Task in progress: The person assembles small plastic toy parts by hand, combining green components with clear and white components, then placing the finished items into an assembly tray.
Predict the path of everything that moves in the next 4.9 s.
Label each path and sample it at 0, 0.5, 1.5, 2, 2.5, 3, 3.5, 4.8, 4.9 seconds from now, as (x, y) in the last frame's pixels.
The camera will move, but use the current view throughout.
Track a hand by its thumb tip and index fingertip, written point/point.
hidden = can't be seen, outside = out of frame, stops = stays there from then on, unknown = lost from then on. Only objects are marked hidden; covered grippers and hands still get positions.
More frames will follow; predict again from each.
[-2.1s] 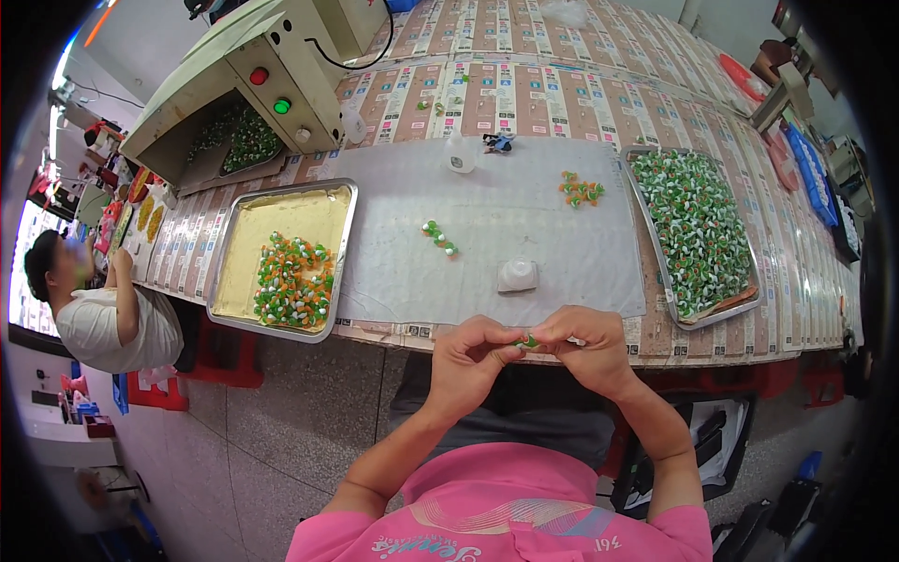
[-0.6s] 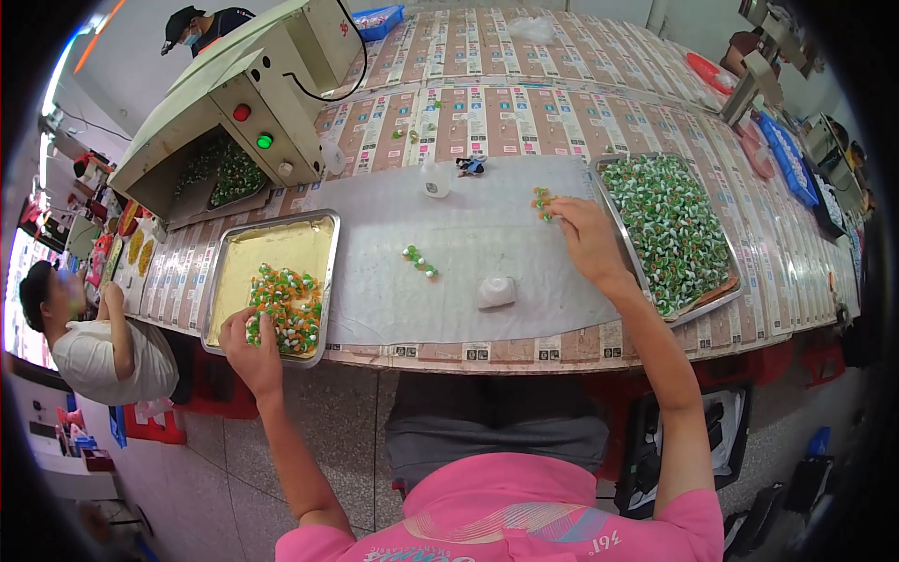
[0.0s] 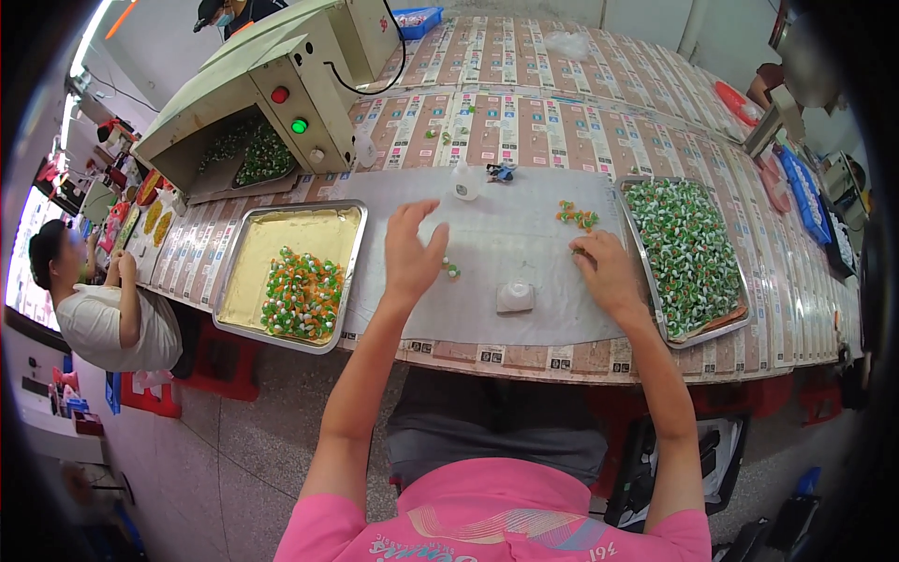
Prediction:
small white glue bottle: (465, 184) (481, 187) (541, 290) (538, 285) (501, 272) (487, 193) (474, 191) stops
green and white toy part: (433, 254) (433, 254) hidden hidden hidden hidden hidden (423, 292) (428, 292)
left hand: (444, 230)/(436, 206) (483, 204)/(471, 180) (508, 286)/(532, 269) (514, 281)/(540, 268) (513, 288)/(524, 261) (508, 209)/(495, 203) (459, 227)/(457, 207) (418, 304)/(413, 286) (422, 302)/(419, 288)
right hand: (580, 258)/(576, 247) (587, 263)/(587, 251) (602, 271)/(602, 261) (606, 269)/(607, 262) (604, 268)/(604, 259) (601, 274)/(601, 267) (603, 255)/(599, 248) (582, 268)/(579, 252) (580, 279)/(578, 259)

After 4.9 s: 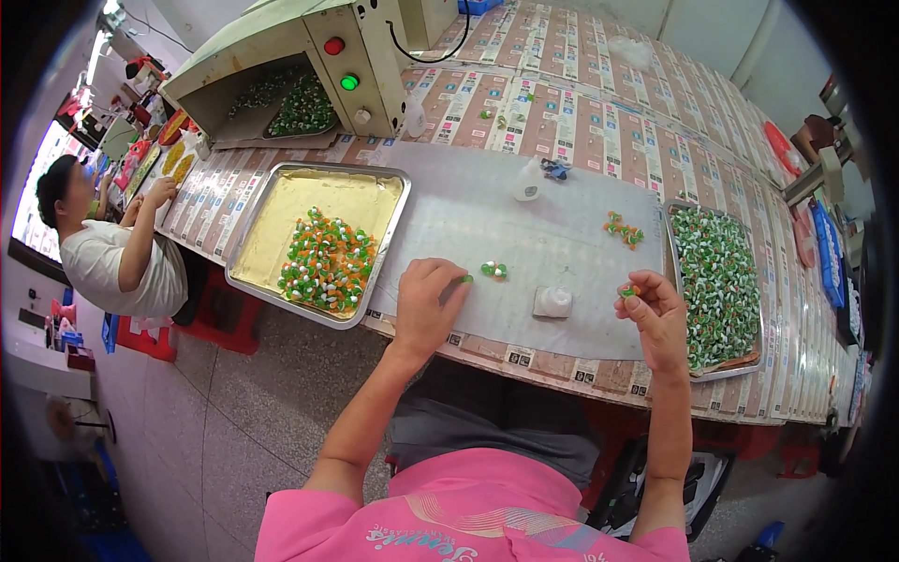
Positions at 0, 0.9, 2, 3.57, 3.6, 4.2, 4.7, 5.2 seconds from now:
green and white toy part: (465, 278) (493, 345) (536, 343) (550, 358) (550, 358) (559, 361) (519, 322) (328, 258)
green and orange toy part: (627, 292) (561, 287) (551, 342) (561, 359) (561, 359) (565, 362) (527, 327) (334, 258)
left hand: (461, 290)/(462, 274) (487, 348)/(496, 334) (526, 346)/(535, 333) (542, 369)/(552, 350) (542, 368)/(551, 351) (550, 369)/(555, 356) (504, 329)/(509, 315) (323, 266)/(315, 256)
right hand: (628, 299)/(628, 277) (570, 296)/(566, 277) (559, 353)/(562, 337) (563, 369)/(566, 348) (563, 369)/(566, 348) (566, 370)/(571, 353) (585, 350)/(592, 328) (639, 252)/(636, 232)

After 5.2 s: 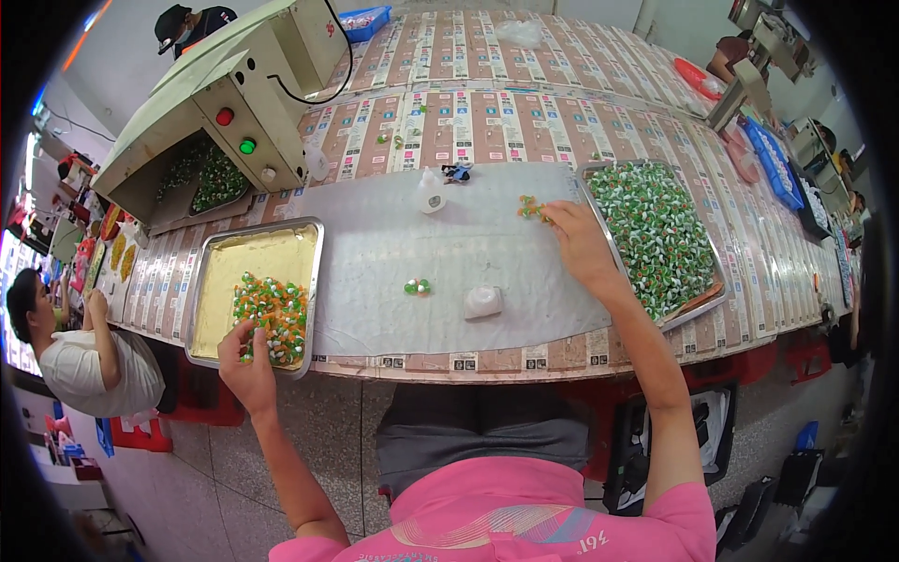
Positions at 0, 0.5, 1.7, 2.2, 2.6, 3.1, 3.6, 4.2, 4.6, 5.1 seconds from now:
green and white toy part: (412, 287) (412, 287) (417, 345) (433, 353) (454, 351) (470, 355) (481, 367) (484, 363) (462, 353) (252, 328)
green and orange toy part: hidden (544, 259) (482, 300) (472, 300) (470, 339) (479, 352) (488, 366) (487, 363) (469, 358) hidden
left hand: (258, 333)/(248, 325) (308, 323)/(300, 308) (407, 354)/(410, 338) (421, 364)/(424, 348) (441, 360)/(444, 344) (460, 363)/(463, 346) (473, 374)/(473, 361) (470, 377)/(472, 356) (444, 365)/(441, 347) (254, 337)/(245, 329)
right hand: (557, 230)/(548, 212) (549, 262)/(542, 253) (494, 307)/(485, 289) (487, 306)/(472, 291) (480, 346)/(474, 327) (488, 360)/(484, 343) (504, 362)/(493, 358) (496, 372)/(493, 367) (499, 357)/(497, 344) (561, 226)/(558, 204)

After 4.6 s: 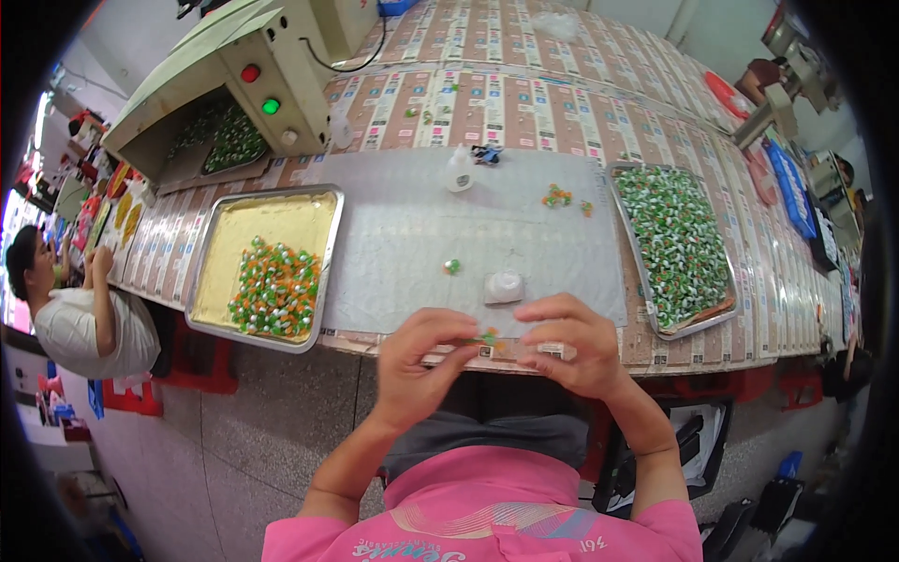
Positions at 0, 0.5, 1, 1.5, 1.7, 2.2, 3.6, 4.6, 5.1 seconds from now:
green and white toy part: (486, 339) (261, 297) hidden hidden hidden hidden hidden hidden hidden
green and white toy part: (451, 266) (451, 266) (451, 266) (447, 269) (430, 280) (460, 326) (459, 339) (466, 341) (478, 343)
green and orange toy part: (586, 208) (586, 208) (581, 223) (572, 230) (570, 240) (554, 305) (540, 287) (504, 284) (497, 338)
left hand: (470, 349)/(469, 331) (262, 307)/(254, 297) (387, 293)/(386, 271) (448, 276)/(454, 264) (436, 289)/(441, 274) (454, 333)/(451, 313) (449, 350)/(452, 332) (454, 354)/(455, 334) (468, 354)/(468, 333)
right hand: (528, 345)/(529, 332) (589, 221)/(588, 198) (592, 222)/(588, 214) (580, 240)/(572, 223) (575, 250)/(568, 230) (553, 319)/(545, 301) (539, 301)/(535, 282) (512, 292)/(498, 275) (501, 348)/(499, 328)

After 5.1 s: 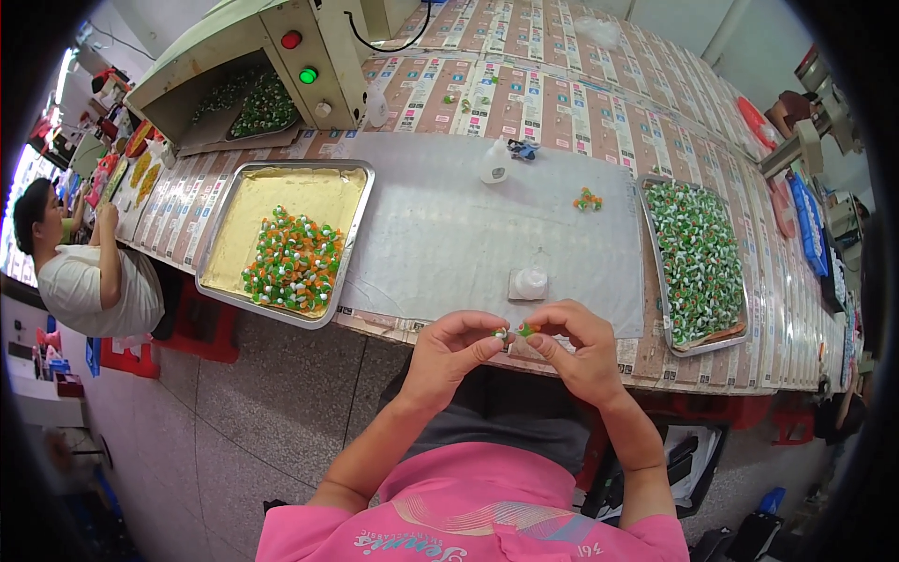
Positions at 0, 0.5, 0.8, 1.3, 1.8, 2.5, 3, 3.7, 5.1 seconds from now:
green and white toy part: (501, 334) (516, 345) (520, 352) (527, 347) (531, 351) (445, 311) hidden hidden hidden
green and orange toy part: (525, 330) (529, 342) (530, 351) (541, 350) (543, 353) (458, 310) hidden hidden hidden
left hand: (497, 343)/(499, 322) (511, 351)/(513, 332) (514, 361)/(516, 346) (528, 362)/(534, 339) (525, 360)/(532, 340) (436, 327)/(437, 314) (338, 272)/(313, 223) (314, 209)/(307, 186) (290, 81)/(284, 74)
right hand: (532, 340)/(532, 320) (535, 350)/(534, 334) (542, 354)/(534, 342) (551, 358)/(550, 347) (544, 360)/(547, 339) (545, 377)/(551, 352) (577, 389)/(579, 379) (630, 377)/(628, 371) (653, 326)/(655, 315)

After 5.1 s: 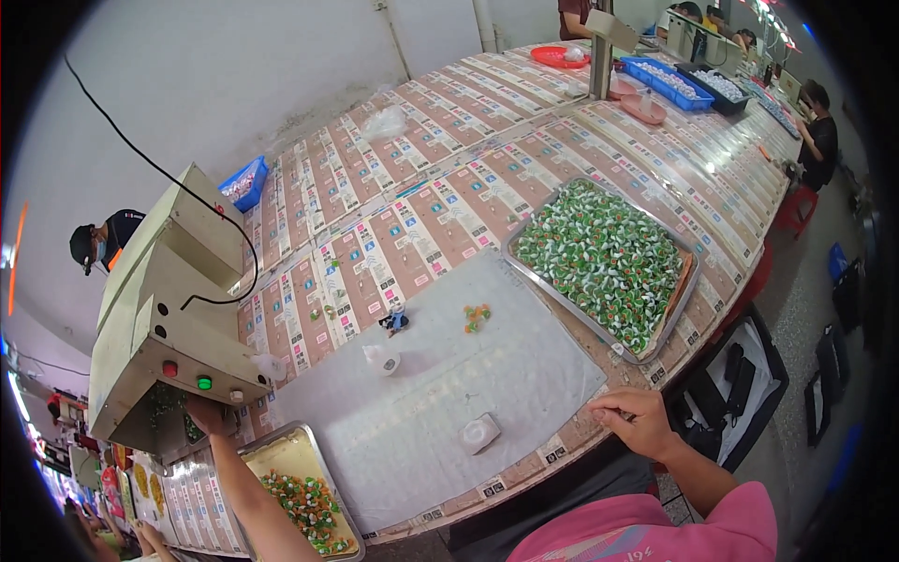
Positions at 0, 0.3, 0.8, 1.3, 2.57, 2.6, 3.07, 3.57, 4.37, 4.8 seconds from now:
handful of green and white toy parts: hidden hidden (323, 498) (405, 477) (400, 484) stops
green and white toy part: hidden hidden hidden hidden (401, 522) (401, 522) (401, 526) (429, 525) (461, 521) (465, 516)
green and orange toy part: hidden hidden hidden hidden (503, 369) (508, 377) (538, 467) (534, 475) (471, 472) (466, 477)
left hand: (200, 387)/(193, 382) (171, 393)/(173, 396) (296, 478)/(310, 476) (412, 475)/(398, 463) (381, 517)/(368, 506) (382, 520)/(369, 509) (408, 529)/(397, 527) (427, 532)/(419, 522) (454, 530)/(451, 517) (458, 527)/(459, 512)
right hand: (600, 414)/(594, 406) (602, 421)/(596, 414) (608, 439)/(603, 433) (615, 462)/(611, 457) (510, 378)/(499, 366) (513, 387)/(503, 375) (542, 473)/(536, 459) (535, 481)/(526, 468) (484, 472)/(465, 465) (480, 474)/(461, 471)

